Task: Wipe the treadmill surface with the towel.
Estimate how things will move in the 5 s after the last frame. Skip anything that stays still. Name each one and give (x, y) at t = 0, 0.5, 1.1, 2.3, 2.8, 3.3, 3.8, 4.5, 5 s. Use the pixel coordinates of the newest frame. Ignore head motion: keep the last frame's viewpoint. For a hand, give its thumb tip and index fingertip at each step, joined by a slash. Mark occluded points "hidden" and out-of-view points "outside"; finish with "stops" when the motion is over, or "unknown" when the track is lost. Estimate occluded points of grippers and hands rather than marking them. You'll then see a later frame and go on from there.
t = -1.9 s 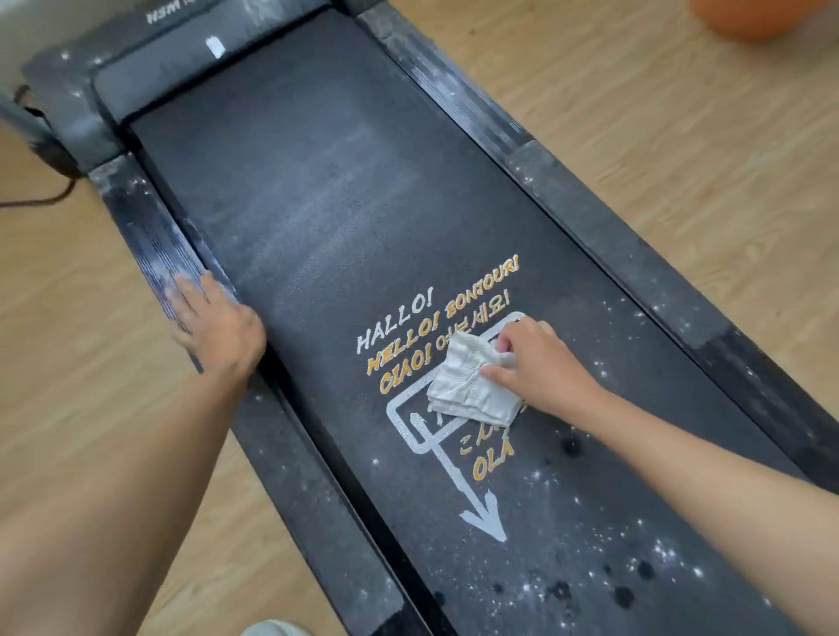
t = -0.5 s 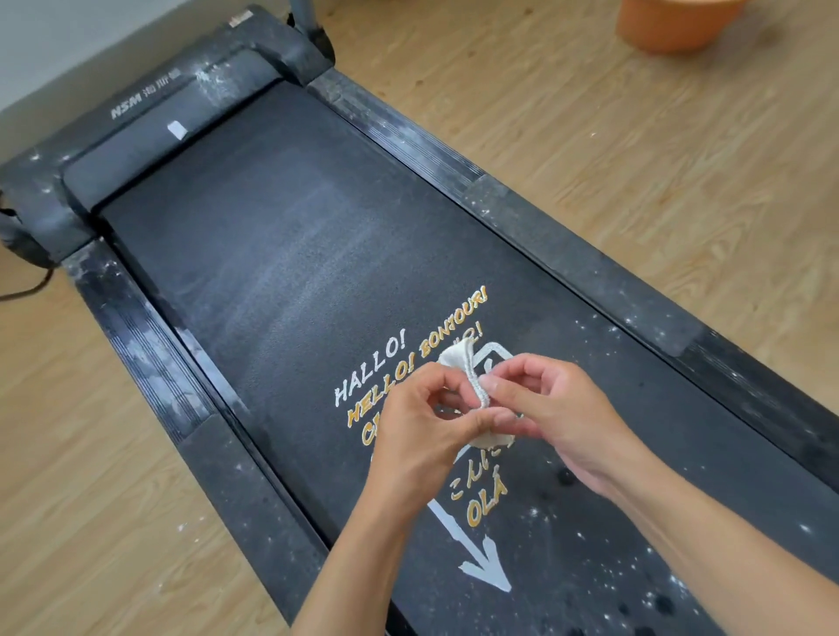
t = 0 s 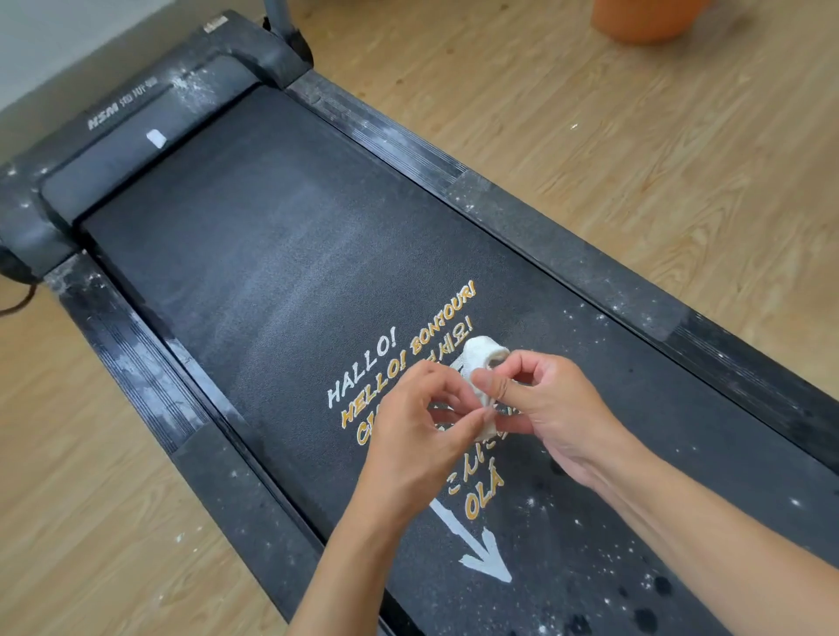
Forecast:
small white towel: (478, 370) (472, 387) (485, 392) (477, 378) (471, 364) (467, 389) (466, 385) (467, 374) (437, 393)
left hand: (492, 415)/(475, 411) (394, 342)/(386, 350) (448, 447)/(451, 443) (400, 339)/(407, 341) (382, 403)/(384, 400) (386, 365)/(394, 366) (423, 424)/(423, 420) (387, 431)/(391, 425) (408, 412)/(416, 395)
right hand: (474, 378)/(491, 391) (533, 321)/(553, 338) (505, 441)/(508, 425) (541, 347)/(539, 346) (567, 385)/(544, 383) (538, 349)/(535, 347) (534, 350)/(539, 337) (420, 440)/(421, 407) (451, 382)/(434, 386)

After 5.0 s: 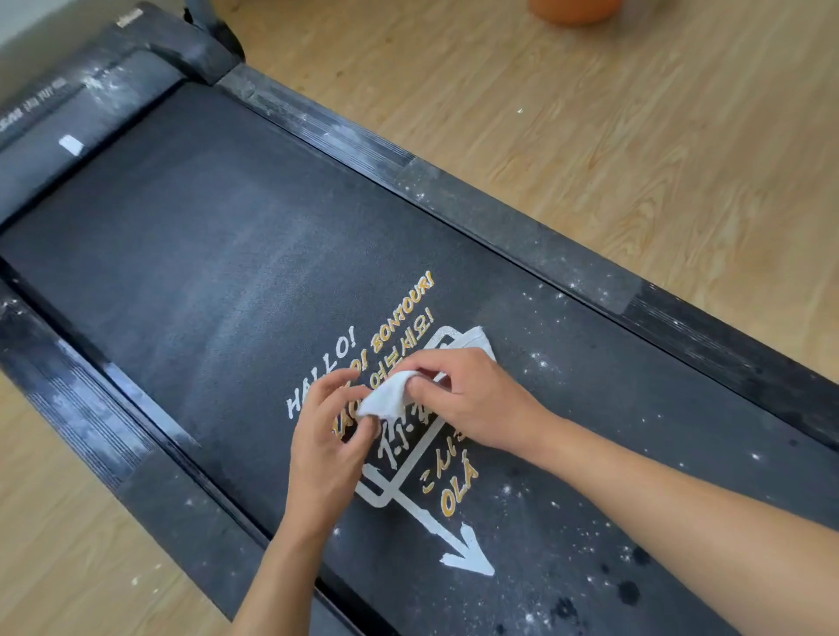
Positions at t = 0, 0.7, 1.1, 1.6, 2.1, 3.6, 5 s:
small white towel: (400, 389) (431, 350) (456, 417) (463, 410) (464, 402) (241, 421) (397, 236)
left hand: (373, 413)/(378, 395) (399, 382)/(388, 404) (427, 427)/(427, 435) (443, 366)/(435, 362) (436, 460)/(460, 438) (201, 482)/(158, 467) (221, 530)/(166, 526)
right hand: (412, 377)/(396, 383) (464, 373)/(454, 371) (484, 438)/(480, 449) (494, 376)/(500, 402) (503, 430)/(506, 416) (267, 464)/(241, 406) (370, 258)/(385, 216)

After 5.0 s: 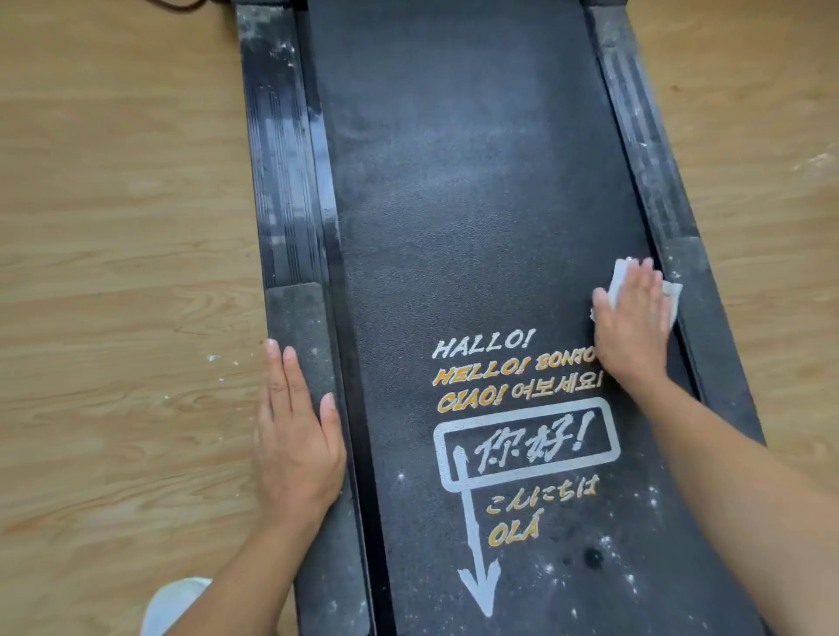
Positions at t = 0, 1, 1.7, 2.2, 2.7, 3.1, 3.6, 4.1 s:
small white towel: (634, 294) (400, 301) (418, 382) (451, 595) (488, 378) (584, 545) (539, 303) (550, 312)
left hand: (325, 398)/(287, 354) (328, 398)/(286, 354) (343, 513)/(288, 365) (347, 536)/(289, 356) (345, 536)/(288, 358) (356, 541)/(285, 359) (365, 544)/(297, 363) (369, 541)/(302, 360)
right hand: (598, 291)/(635, 265) (353, 325)/(374, 269) (385, 407)/(388, 349) (420, 634)/(417, 561) (429, 418)/(454, 349) (535, 627)/(530, 534) (463, 319)/(501, 267) (481, 319)/(517, 268)

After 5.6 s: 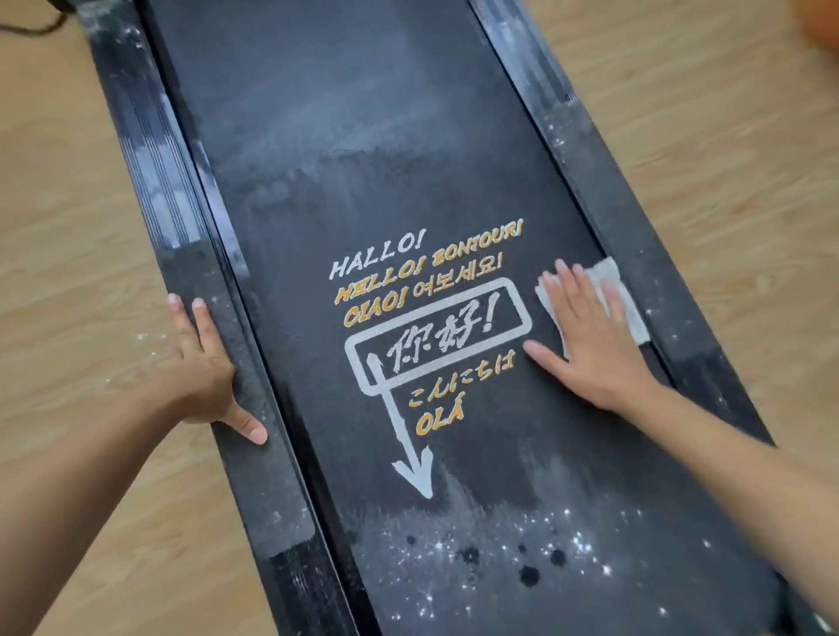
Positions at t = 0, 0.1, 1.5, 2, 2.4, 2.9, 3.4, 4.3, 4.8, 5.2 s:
small white towel: (596, 304) (647, 410) (467, 445) (392, 311) (431, 292) (500, 151) (507, 145) (517, 166) (275, 272) (537, 199)
left hand: (285, 437)/(187, 304) (285, 435)/(185, 305) (281, 439)/(183, 306) (280, 442)/(181, 309) (284, 436)/(177, 308) (276, 442)/(181, 305) (269, 437)/(186, 300) (274, 438)/(186, 299) (271, 450)/(188, 301) (279, 441)/(186, 300)
right hand: (528, 339)/(548, 276) (580, 446)/(599, 379) (413, 511)/(416, 433) (401, 290)/(381, 269) (436, 269)/(446, 251) (535, 196)/(523, 194) (454, 152)/(498, 115) (468, 163)/(510, 131) (241, 324)/(243, 264) (487, 214)/(524, 171)

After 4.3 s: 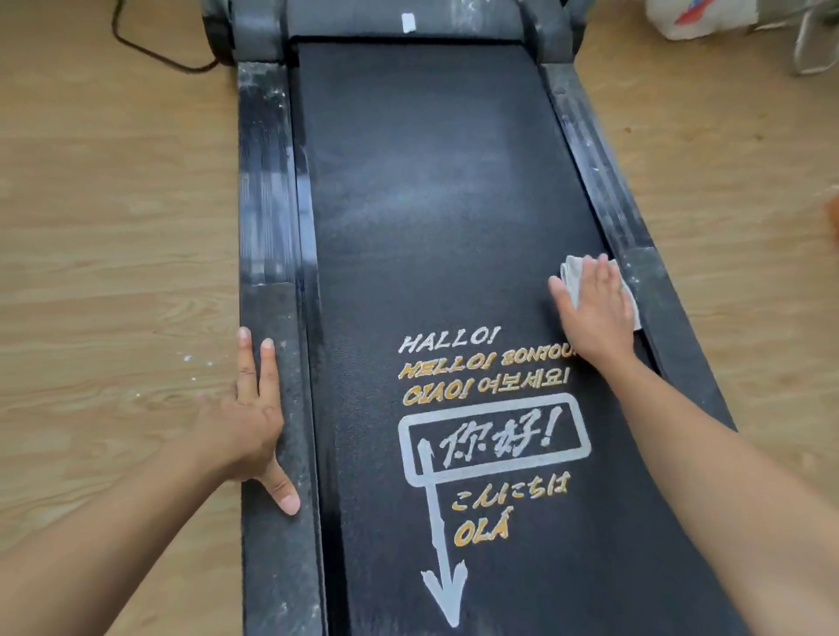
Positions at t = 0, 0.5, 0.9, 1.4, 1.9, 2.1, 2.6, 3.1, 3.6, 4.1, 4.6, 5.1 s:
small white towel: (598, 292) (352, 333) (615, 328) (358, 413) (609, 386) (392, 407) (650, 412) (404, 465) (534, 445) (640, 435) (376, 514) (631, 508)
left hand: (313, 516)/(262, 339) (307, 530)/(265, 342) (319, 521)/(265, 342) (309, 537)/(266, 347) (307, 536)/(268, 348) (310, 534)/(271, 346) (308, 533)/(272, 344) (342, 453)/(273, 344) (333, 432)/(269, 343) (325, 417)/(269, 342) stops
right hand: (555, 279)/(593, 259) (307, 378)/(321, 316) (569, 331)/(602, 297) (332, 471)/(327, 406) (531, 384)/(588, 347) (329, 470)/(367, 386) (595, 399)/(639, 372) (376, 520)/(376, 450) (450, 467)/(506, 403) (576, 451)/(608, 400) (318, 622)/(337, 511) (551, 488)/(608, 457)

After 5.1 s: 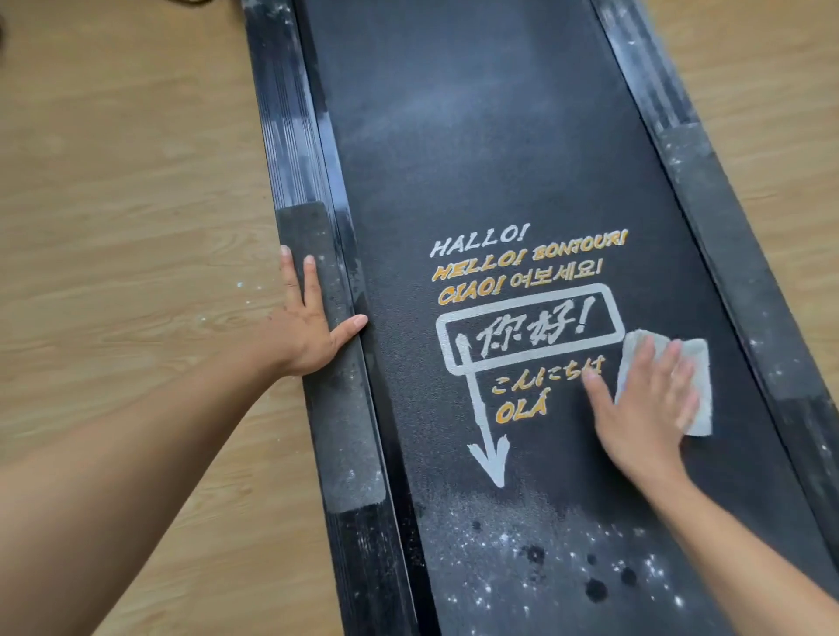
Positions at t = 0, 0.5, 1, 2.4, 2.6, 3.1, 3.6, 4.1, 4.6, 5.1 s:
small white towel: (667, 380) (596, 355) (476, 440) (682, 533) outside (607, 543) (598, 572) outside outside outside
left hand: (366, 317)/(307, 255) (366, 320)/(307, 256) (366, 319)/(307, 258) (369, 324)/(306, 263) (366, 320)/(303, 262) (499, 629)/(472, 501) outside/(461, 505) outside outside outside
right hand: (586, 367)/(645, 340) (544, 389)/(561, 334) (413, 514)/(440, 426) (748, 522)/(750, 541) outside (639, 526)/(629, 525) (634, 552)/(649, 563) outside outside (781, 635)/outside

